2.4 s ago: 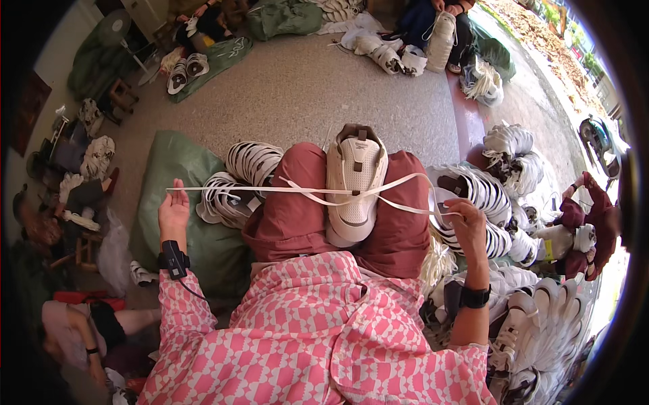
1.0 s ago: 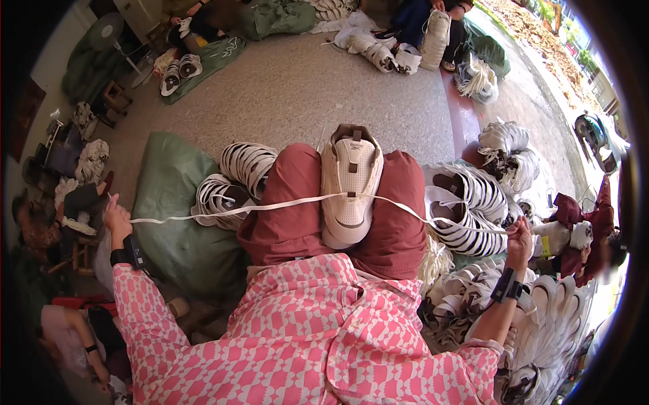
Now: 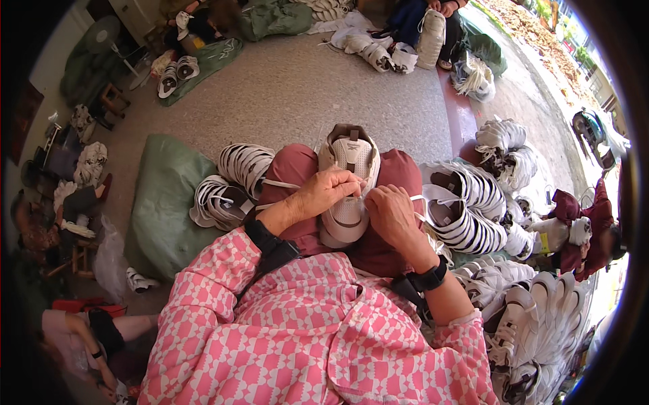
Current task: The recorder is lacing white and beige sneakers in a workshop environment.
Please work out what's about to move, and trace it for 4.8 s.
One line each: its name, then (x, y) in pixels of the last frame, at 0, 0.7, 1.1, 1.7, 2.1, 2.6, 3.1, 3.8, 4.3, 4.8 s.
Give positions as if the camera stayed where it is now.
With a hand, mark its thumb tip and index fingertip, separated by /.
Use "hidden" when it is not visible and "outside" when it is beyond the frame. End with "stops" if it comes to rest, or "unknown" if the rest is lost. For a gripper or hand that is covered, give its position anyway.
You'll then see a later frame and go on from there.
white shoelace: (358, 194) (361, 197) (359, 196) (359, 199) (358, 200) (345, 195) (340, 197) stops
left hand: (356, 187)/(357, 193) (356, 191)/(356, 195) (357, 188)/(359, 181) (356, 194)/(358, 189) (356, 193)/(358, 186) (336, 171)/(334, 171) (331, 203)/(323, 205) (333, 200)/(325, 204) (329, 204)/(337, 183) (328, 201)/(335, 189)
right hand: (370, 203)/(371, 203) (370, 199)/(368, 181) (368, 194)/(370, 184) (366, 200)/(370, 190) (366, 202)/(367, 187) (359, 198)/(364, 190) (355, 195)/(358, 191) (355, 197)/(354, 190) (349, 188)/(348, 183) (347, 190)/(343, 190)

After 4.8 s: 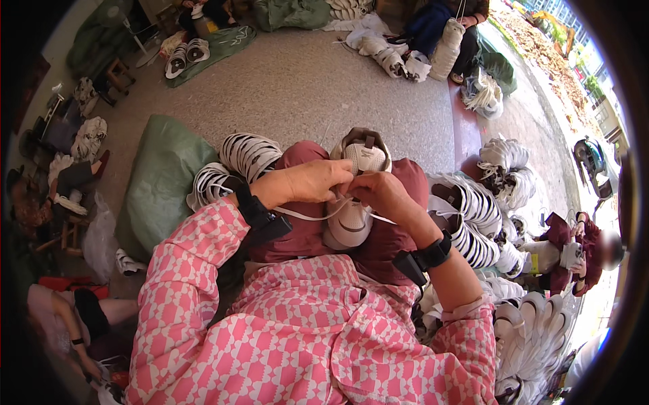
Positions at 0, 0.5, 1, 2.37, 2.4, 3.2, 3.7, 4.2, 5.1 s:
white shoelace: (345, 202) (347, 202) (347, 203) (367, 203) (367, 203) (371, 209) (364, 203) (362, 204) (379, 189)
left hand: (334, 202)/(343, 191) (336, 210)/(341, 195) (338, 200)/(340, 189) (358, 198)/(357, 184) (359, 197)/(358, 184) (363, 208)/(364, 187) (362, 180)/(366, 181) (360, 173)/(368, 172) (365, 213)/(376, 177)
right hand: (354, 193)/(351, 192) (354, 193)/(351, 193) (355, 194)/(350, 192) (400, 166)/(396, 165) (401, 165)/(397, 164) (373, 190)/(374, 191) (400, 162)/(397, 159) (369, 172)/(369, 168) (489, 90)/(481, 92)

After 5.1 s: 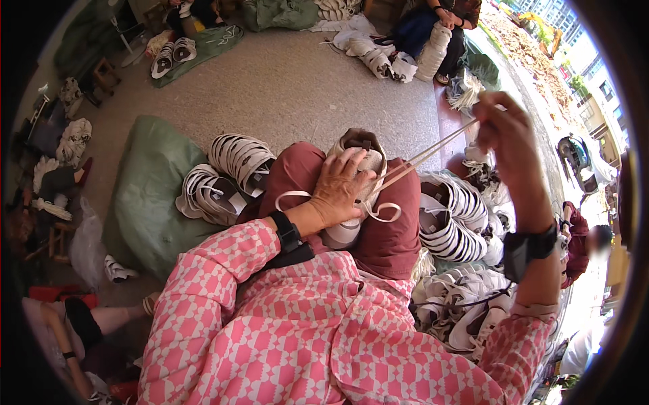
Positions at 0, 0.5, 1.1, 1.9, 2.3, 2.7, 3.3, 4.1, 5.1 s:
white shoelace: (379, 186) (386, 192) (392, 197) (457, 233) (433, 224) (433, 226) (435, 225) (423, 210) (399, 192)
left hand: (362, 211)/(374, 176) (370, 215)/(385, 180) (354, 202)/(354, 194) (339, 197)/(336, 192) (342, 206)/(339, 199) (337, 203)/(336, 195) (335, 195)/(333, 195) (340, 243)/(353, 237) (343, 234)/(348, 228)

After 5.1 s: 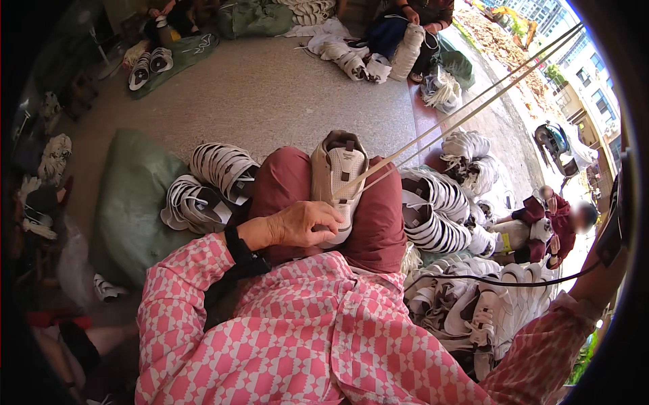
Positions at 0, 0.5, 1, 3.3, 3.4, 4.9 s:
white shoelace: (383, 191) (374, 187) (348, 194) (336, 182) (335, 184) (343, 188)
left hand: (330, 236)/(335, 230) (360, 182)/(365, 170) (238, 139)/(251, 146) (214, 57)/(212, 59) (189, 47)/(187, 48) (131, 166)/(137, 157)

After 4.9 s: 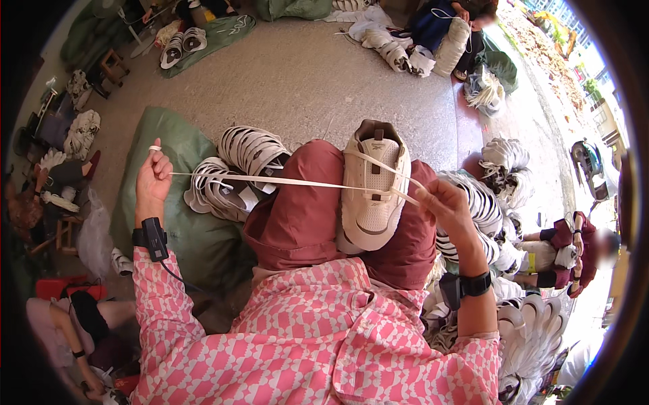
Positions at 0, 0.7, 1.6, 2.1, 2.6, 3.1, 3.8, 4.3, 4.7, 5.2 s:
white and beige sneaker: (373, 185) (370, 186) (360, 187) (363, 190) stops
white shoelace: (372, 189) (355, 186) (363, 197) (355, 206) (380, 202) (376, 197) (393, 204) (372, 196) (368, 196) (378, 202)
left hand: (152, 148)/(158, 139) (193, 127)/(203, 128) (355, 196)/(349, 190) (346, 193)/(350, 182) (361, 203)/(356, 194) (359, 207)/(368, 203) (405, 197)/(396, 200) (226, 114)/(229, 104) (154, 154)/(156, 149) (378, 186)/(382, 179)
right hand: (424, 189)/(424, 195) (388, 146)/(402, 133) (382, 157)/(395, 142) (365, 194)/(363, 189) (429, 168)/(420, 180) (572, 209)/(572, 210) (561, 252)/(568, 228) (526, 217)/(525, 209) (416, 190)/(414, 186) (397, 199)/(395, 198)

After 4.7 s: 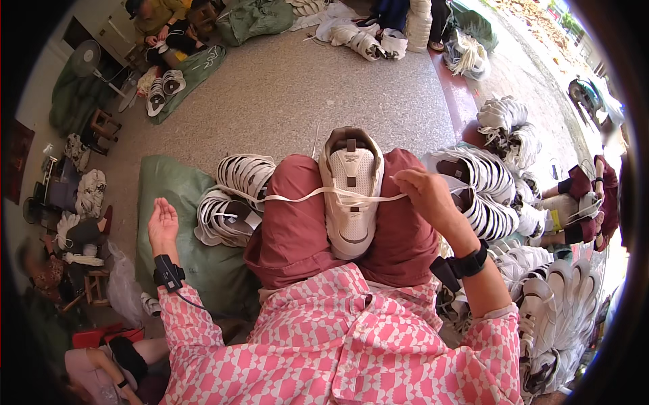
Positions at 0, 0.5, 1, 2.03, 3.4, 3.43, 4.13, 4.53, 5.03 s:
white shoelace: (357, 198) (366, 204) (377, 203) (364, 187) (358, 199) (358, 199) (374, 197) (352, 202) (349, 205)
left hand: (156, 201)/(157, 196) (361, 187)/(363, 180) (372, 193)/(373, 188) (196, 99)/(192, 95) (167, 196)/(177, 187) (163, 197)/(172, 187) (333, 194)/(330, 194) (341, 195)/(333, 195) (334, 196)/(328, 197)
right hand: (405, 182)/(402, 178) (386, 196)/(385, 195) (391, 195)/(384, 176) (390, 186)/(386, 174) (372, 179)/(373, 177) (368, 177)/(369, 175) (504, 209)/(510, 213) (363, 191)/(363, 187) (356, 194)/(350, 191)

